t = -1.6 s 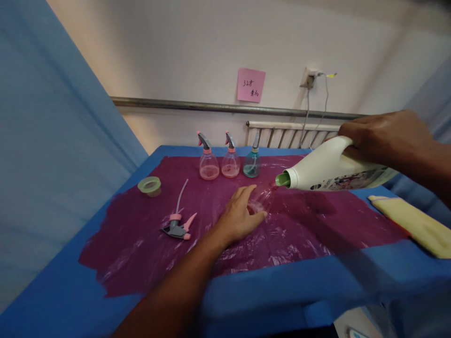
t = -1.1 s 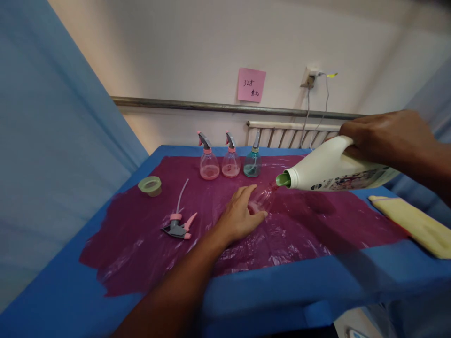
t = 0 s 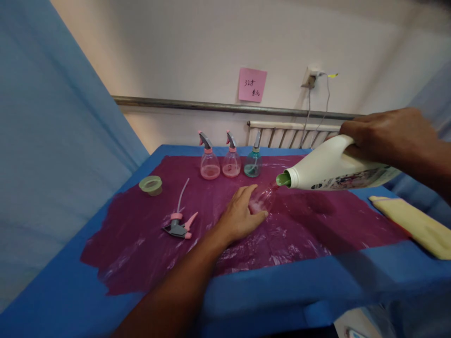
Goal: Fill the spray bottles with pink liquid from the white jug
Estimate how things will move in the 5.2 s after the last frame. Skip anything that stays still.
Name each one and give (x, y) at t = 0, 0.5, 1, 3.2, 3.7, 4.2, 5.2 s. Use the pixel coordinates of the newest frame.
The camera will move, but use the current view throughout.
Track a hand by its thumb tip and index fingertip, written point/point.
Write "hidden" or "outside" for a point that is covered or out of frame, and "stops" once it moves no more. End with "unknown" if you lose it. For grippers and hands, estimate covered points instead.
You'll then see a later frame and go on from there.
white jug with green spout: (338, 169) (338, 169) (332, 178) (356, 168) stops
grey and pink spray head with tube: (178, 227) (178, 227) (178, 227) (177, 237) (290, 108) (276, 155) (275, 172)
right hand: (350, 145)/(351, 141) (350, 146)/(351, 141) (339, 156)/(342, 154) (172, 229)/(173, 235) (269, 126)/(271, 114) (269, 164)/(270, 158) (270, 180)/(265, 178)

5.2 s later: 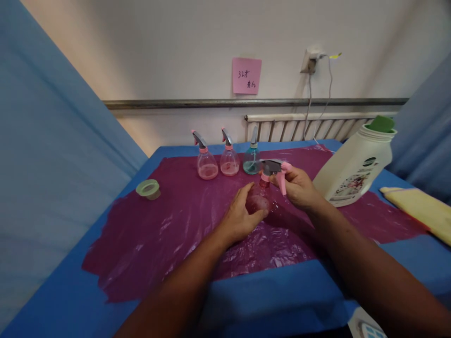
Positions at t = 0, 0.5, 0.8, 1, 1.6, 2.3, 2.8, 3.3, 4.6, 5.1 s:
grey and pink spray head with tube: (271, 170) (269, 175) (268, 177) (265, 178) (261, 177) (259, 173) stops
right hand: (266, 179)/(262, 176) (264, 184)/(258, 180) (264, 185)/(259, 181) (263, 187)/(262, 180) (261, 189)/(266, 172) (258, 191)/(262, 167) (259, 189)/(261, 179) (264, 186)/(261, 168) (258, 188)/(260, 180) (257, 189)/(259, 182)

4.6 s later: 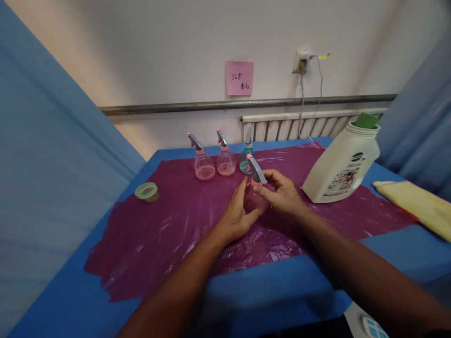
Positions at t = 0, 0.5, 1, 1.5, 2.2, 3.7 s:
left hand: (262, 210)/(250, 175) (260, 212)/(251, 180) (253, 205)/(246, 177) (245, 205)/(239, 174) (242, 204)/(236, 171) (265, 208)/(249, 177)
right hand: (253, 187)/(255, 179) (252, 187)/(254, 181) (252, 182)/(253, 173) (258, 188)/(254, 174) (261, 195)/(261, 162) (251, 183)/(257, 169)

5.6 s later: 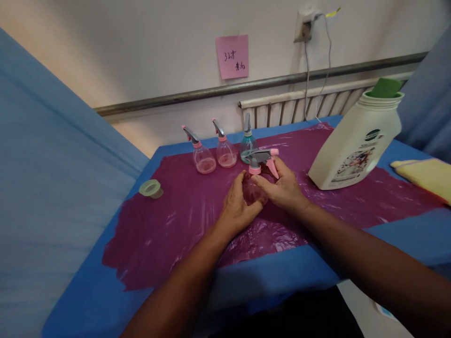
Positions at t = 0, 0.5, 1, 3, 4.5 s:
grey and pink spray head with tube: (261, 159) (269, 154) (300, 143) (159, 235) (159, 235)
right hand: (252, 177)/(255, 165) (259, 165)/(264, 155) (288, 144)/(290, 153) (174, 230)/(164, 220) (380, 123)/(376, 126)

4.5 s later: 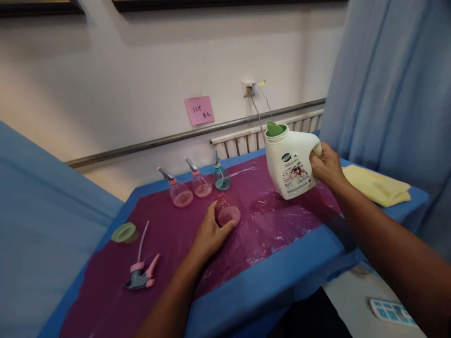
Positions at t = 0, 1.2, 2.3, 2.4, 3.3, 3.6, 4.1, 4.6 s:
white jug with green spout: (291, 163) (276, 179) (269, 183) (269, 183) stops
clear pink spray bottle: (228, 213) (208, 202) (199, 191) stops
left hand: (234, 221)/(219, 201) (215, 212)/(201, 191) (194, 205)/(196, 182) (194, 205)/(196, 184) (189, 206)/(198, 182) (189, 205)/(198, 181) (188, 204)/(200, 181) (192, 202)/(202, 180)
right hand: (306, 150)/(307, 151) (285, 160)/(288, 159) (275, 162)/(280, 160) (273, 162)/(280, 160) (269, 164)/(276, 161) stops

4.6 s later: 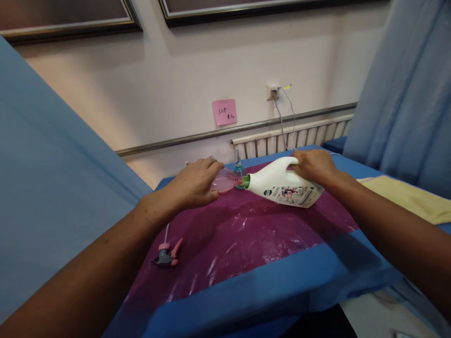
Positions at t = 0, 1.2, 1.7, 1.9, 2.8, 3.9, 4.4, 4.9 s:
clear pink spray bottle: (223, 180) (228, 176) (234, 172) (237, 170) (236, 178) (245, 212) stops
grey and pink spray head with tube: (166, 255) (166, 255) (166, 255) (166, 255) (166, 255) (166, 255) (171, 269) (186, 185)
left hand: (216, 191)/(226, 173) (222, 185)/(231, 170) (225, 179)/(235, 168) (225, 176)/(238, 168) (233, 193)/(234, 166) (251, 221)/(237, 201) (251, 224)/(234, 199) unknown
right hand: (288, 165)/(295, 162) (288, 164)/(295, 162) (290, 163)/(297, 161) (290, 164)/(297, 160) (304, 162)/(308, 160) unknown

